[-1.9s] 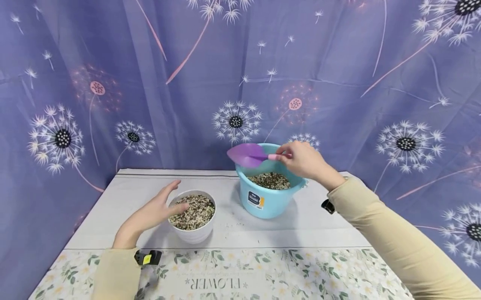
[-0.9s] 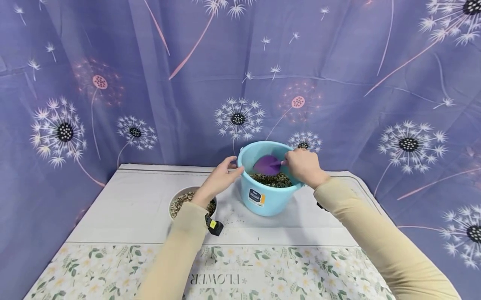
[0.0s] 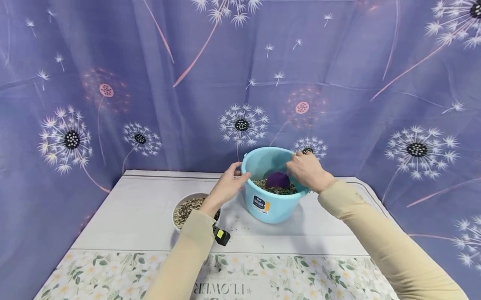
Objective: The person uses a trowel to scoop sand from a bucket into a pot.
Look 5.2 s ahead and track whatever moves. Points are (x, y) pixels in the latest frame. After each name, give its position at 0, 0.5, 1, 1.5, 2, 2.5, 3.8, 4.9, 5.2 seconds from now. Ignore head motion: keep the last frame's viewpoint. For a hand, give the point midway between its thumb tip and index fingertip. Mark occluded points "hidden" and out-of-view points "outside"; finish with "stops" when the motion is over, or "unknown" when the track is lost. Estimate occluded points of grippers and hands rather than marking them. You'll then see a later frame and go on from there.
purple trowel with pink handle: (281, 179) (281, 187) (284, 180) (287, 163) (282, 171) (273, 175) (288, 169) (276, 164) (257, 171)
left hand: (248, 167) (248, 167) (248, 167) (248, 167) (248, 167) (248, 167) (248, 167) (227, 170) (195, 193)
right hand: (294, 174) (292, 186) (302, 178) (302, 164) (297, 170) (289, 172) (302, 168) (300, 163) (283, 168)

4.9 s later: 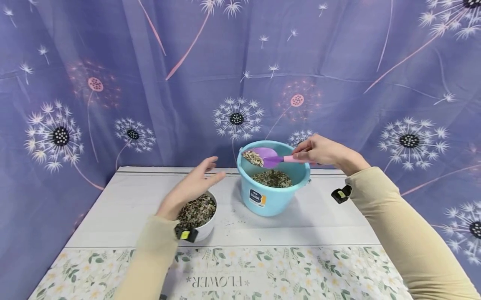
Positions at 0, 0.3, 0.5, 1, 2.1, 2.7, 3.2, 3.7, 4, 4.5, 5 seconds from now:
purple trowel with pink handle: (272, 158) (253, 165) (238, 170) (214, 182) (208, 181) (213, 182) (210, 186) (225, 181) (241, 171) (273, 160) (274, 161)
left hand: (223, 165) (190, 189) (180, 199) (183, 208) (184, 209) (184, 209) (184, 209) (183, 211) (184, 209) (205, 184) (239, 166)
right hand: (296, 157) (279, 162) (264, 167) (236, 178) (228, 178) (235, 184) (236, 192) (249, 189) (265, 181) (292, 167) (291, 160)

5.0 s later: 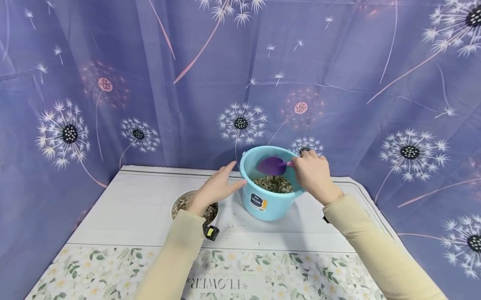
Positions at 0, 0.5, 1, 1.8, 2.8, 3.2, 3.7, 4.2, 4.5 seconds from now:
purple trowel with pink handle: (277, 166) (274, 167) (272, 172) (268, 179) (284, 170) (286, 168) (272, 163) (233, 177) (219, 184)
right hand: (294, 166) (290, 165) (285, 166) (279, 176) (303, 171) (306, 168) (294, 163) (257, 174) (241, 181)

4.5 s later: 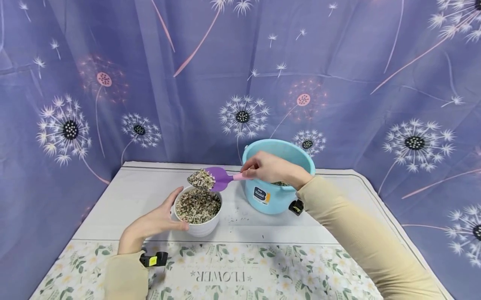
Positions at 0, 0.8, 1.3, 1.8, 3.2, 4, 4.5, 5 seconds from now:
purple trowel with pink handle: (222, 178) (212, 183) (216, 177) (231, 166) (275, 165) (268, 172) (277, 174) (283, 164)
left hand: (187, 205) (188, 206) (188, 206) (189, 201) (250, 158) stops
right hand: (244, 175) (231, 181) (238, 174) (253, 165) (290, 159) (278, 171) (292, 171) (300, 162)

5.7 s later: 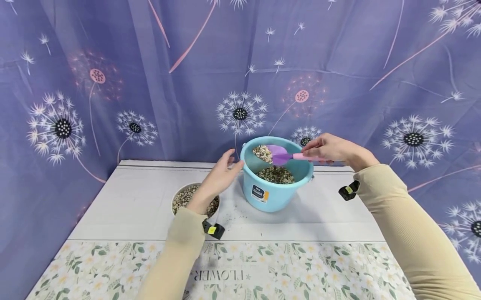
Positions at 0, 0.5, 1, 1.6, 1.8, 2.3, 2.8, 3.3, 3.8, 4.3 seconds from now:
purple trowel with pink handle: (282, 156) (258, 155) (221, 170) (211, 181) (210, 182) (216, 180) (219, 178) (237, 167) (278, 148) (280, 156)
left hand: (240, 154) (188, 176) (181, 203) (184, 205) (185, 205) (185, 205) (185, 205) (186, 197) (214, 164) (243, 159)
right hand: (305, 154) (283, 154) (245, 169) (229, 179) (228, 179) (234, 178) (240, 177) (258, 167) (299, 149) (295, 157)

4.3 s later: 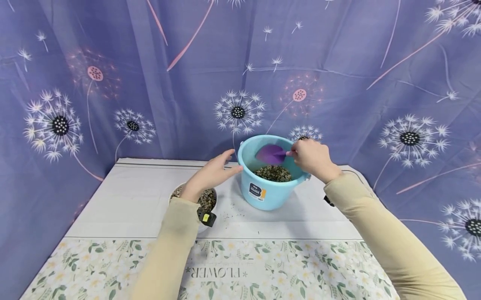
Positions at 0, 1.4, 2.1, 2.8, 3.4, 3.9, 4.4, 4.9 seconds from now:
purple trowel with pink handle: (277, 154) (270, 172) (283, 158) (284, 155) (266, 154) (230, 168) (219, 178) (217, 177)
left hand: (240, 157) (246, 157) (246, 156) (246, 157) (215, 156) (180, 198) (182, 205) (182, 205)
right hand: (292, 156) (283, 171) (299, 157) (303, 155) (291, 155) (254, 166) (236, 177) (242, 177)

